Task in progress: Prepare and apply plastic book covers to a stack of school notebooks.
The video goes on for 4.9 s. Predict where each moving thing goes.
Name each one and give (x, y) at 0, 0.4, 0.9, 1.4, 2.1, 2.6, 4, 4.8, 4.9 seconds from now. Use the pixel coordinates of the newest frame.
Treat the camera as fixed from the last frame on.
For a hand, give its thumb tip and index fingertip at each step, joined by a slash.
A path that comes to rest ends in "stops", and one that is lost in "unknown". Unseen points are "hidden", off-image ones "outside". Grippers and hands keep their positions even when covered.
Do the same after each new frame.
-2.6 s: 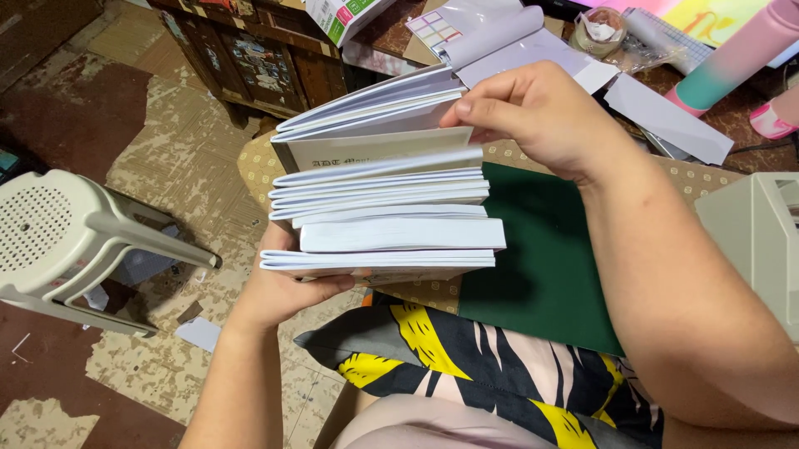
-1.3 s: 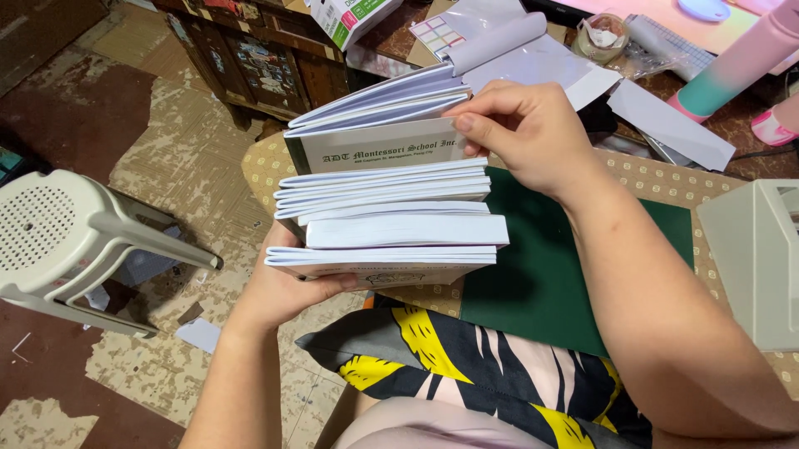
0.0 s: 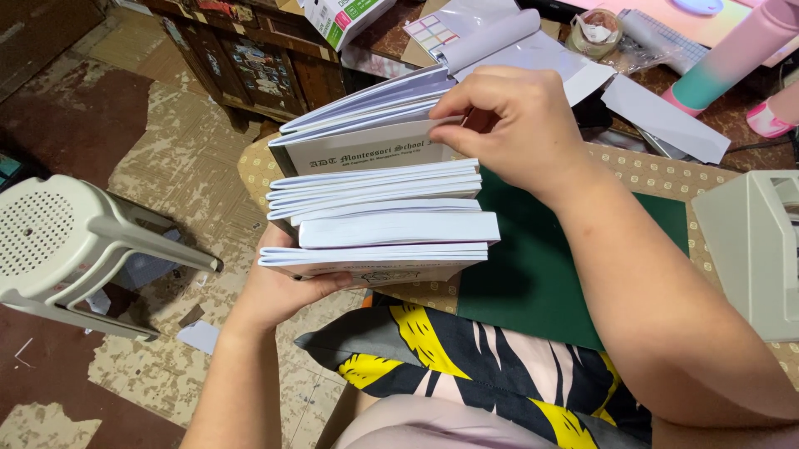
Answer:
stack of white school notebooks: (377, 191) (378, 190) (375, 203) (377, 207) (379, 203) (376, 209) (364, 165) (379, 163) (379, 163)
anime face print pillow: (481, 368) (481, 368) (481, 368) (481, 368) (481, 368) (481, 368) (481, 368) outside outside
left hand: (350, 279)/(324, 203) (351, 278)/(324, 202) (355, 255)/(278, 171) (351, 261)/(309, 185) (349, 268)/(312, 184) (355, 259)/(312, 187) (300, 140)/(292, 153) (436, 394)/(443, 377) (410, 421)/(419, 396)
right hand: (437, 128)/(440, 112) (503, 58)/(491, 69) (507, 147)/(428, 130) (485, 161)/(444, 137) (482, 150)/(437, 130) (457, 245)/(447, 136) (432, 136)/(444, 130) outside/(697, 444) outside

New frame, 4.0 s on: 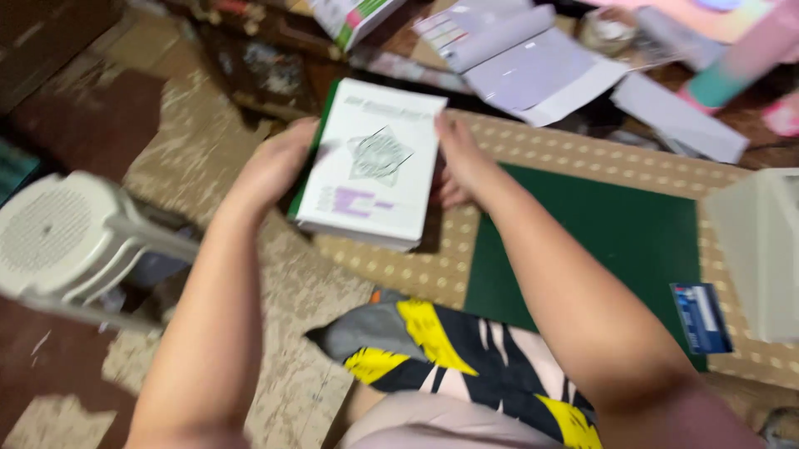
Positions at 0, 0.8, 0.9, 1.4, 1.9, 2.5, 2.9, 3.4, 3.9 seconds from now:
stack of white school notebooks: (372, 163) (387, 170) stops
anime face print pillow: (456, 362) (579, 413) outside outside (505, 380) outside outside (629, 438) (550, 387)
left hand: (309, 139)/(301, 152) (442, 391)/(449, 374) (416, 417)/(425, 393) outside (587, 398)/(585, 383) (617, 389)/(615, 375) (645, 201)/(624, 172) (622, 183)/(590, 139) (629, 230)/(622, 179)
right hand: (439, 135)/(452, 128) outside/(709, 447) outside outside outside outside outside unknown

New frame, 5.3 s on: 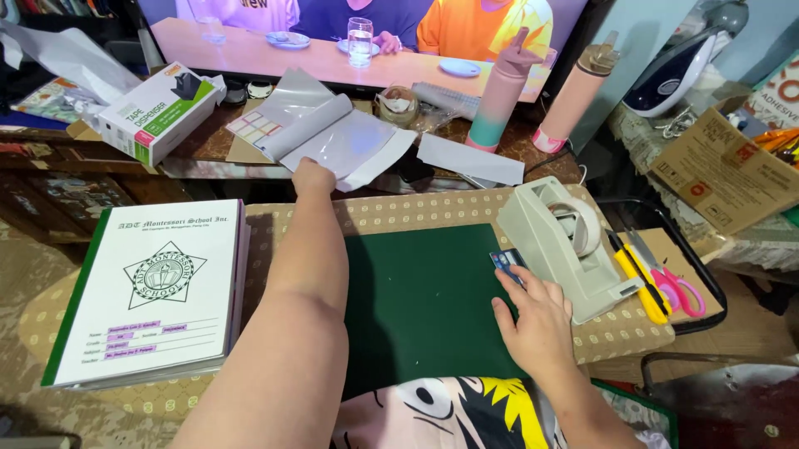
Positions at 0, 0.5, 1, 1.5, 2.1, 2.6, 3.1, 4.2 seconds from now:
plastic book cover package: (322, 132) (335, 142) (431, 277) (432, 282) (430, 275) (419, 273) (419, 277) (418, 283)
blue plastic card: (508, 264) (508, 269) hidden hidden hidden hidden (517, 293) (517, 293)
left hand: (322, 169)/(315, 162) (317, 151)/(319, 155) (381, 349)/(378, 345) (408, 361)/(395, 330) (403, 317)/(392, 313) (387, 310)/(382, 312) (413, 353)/(398, 328) (392, 389)/(414, 311)
right hand: (496, 301)/(500, 272) (497, 309)/(501, 279) (512, 348)/(522, 342) (448, 381)/(445, 361) (447, 337)/(432, 313) (427, 325)/(432, 318) (423, 346)/(425, 339) outside

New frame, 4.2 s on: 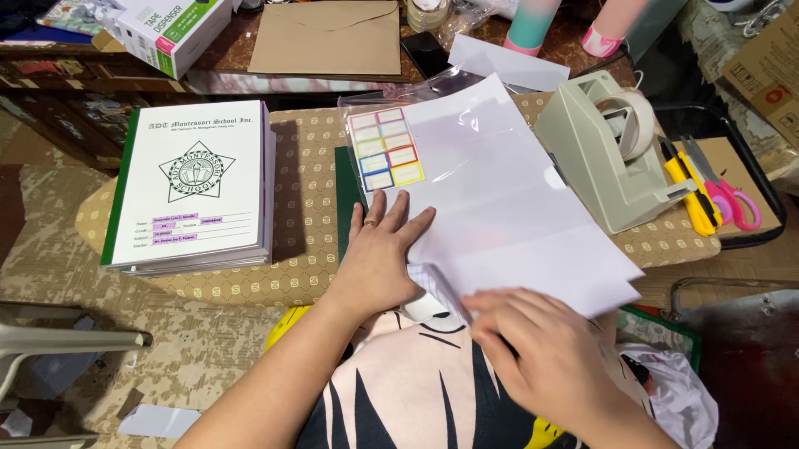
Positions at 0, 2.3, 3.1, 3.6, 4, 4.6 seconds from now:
plastic book cover package: (437, 168) (446, 200) outside (286, 22) outside (322, 47)
grid-backed cover sheet: (518, 231) hidden (626, 47) (412, 209) (410, 200) (414, 193)
left hand: (411, 278)/(433, 206) (407, 320)/(428, 250) outside outside outside (288, 55)/(270, 61)

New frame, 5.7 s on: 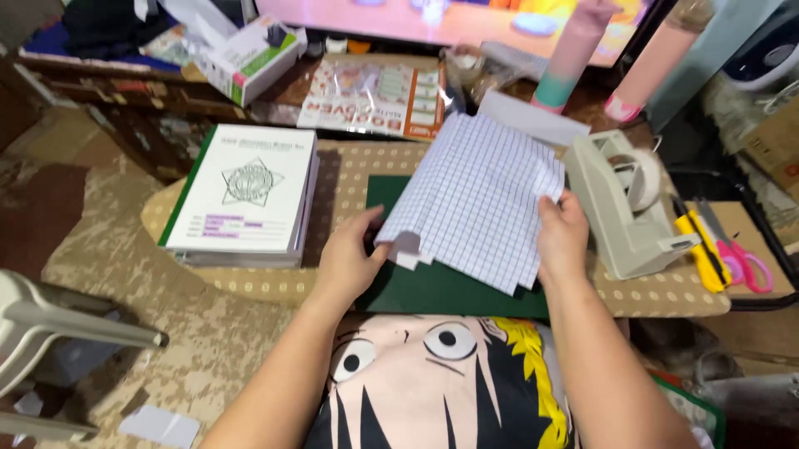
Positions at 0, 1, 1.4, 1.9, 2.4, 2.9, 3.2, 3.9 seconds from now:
grid-backed cover sheet: (474, 202) (445, 243) (428, 244) (424, 239) (426, 240) (422, 239) (437, 241) (446, 221)
blue plastic card: (557, 212) (557, 212) (557, 212) (558, 205) (562, 230) (564, 238) (561, 238) (570, 246)
left hand: (390, 248)/(382, 209) (401, 258)/(417, 239) (443, 321)/(436, 244) (414, 314)/(425, 240) (431, 308)/(425, 237) (415, 302)/(418, 235) (424, 306)/(427, 237) (260, 229)/(244, 192)
right hand: (544, 198)/(542, 188) (531, 239)/(560, 200) (546, 236)/(552, 203) (539, 240)/(550, 211) (550, 249)/(564, 216) (569, 267)/(560, 229) (563, 255)/(571, 217) (451, 275)/(454, 239)

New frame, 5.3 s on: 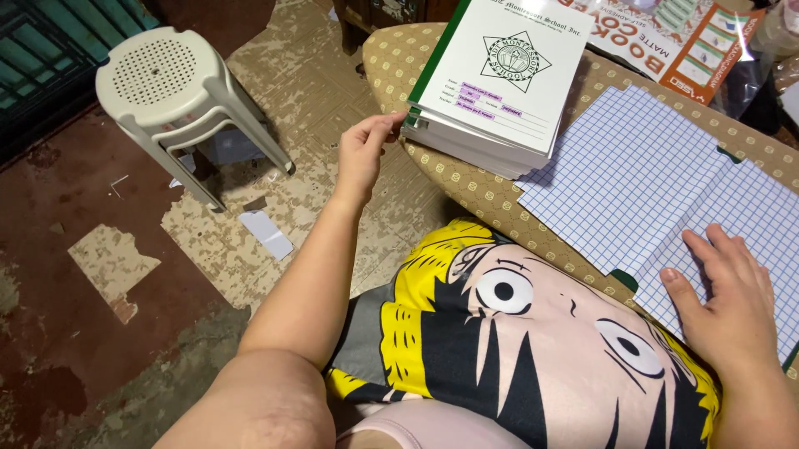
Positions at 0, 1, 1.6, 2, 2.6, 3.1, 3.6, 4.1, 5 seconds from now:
left hand: (386, 121)/(402, 113) (402, 135)/(388, 97) (397, 130)/(398, 118) (398, 131)/(398, 111) (404, 145)/(407, 112) (408, 158)/(410, 116) (417, 172)/(428, 120) (413, 163)/(421, 101) (493, 174)/(531, 129)

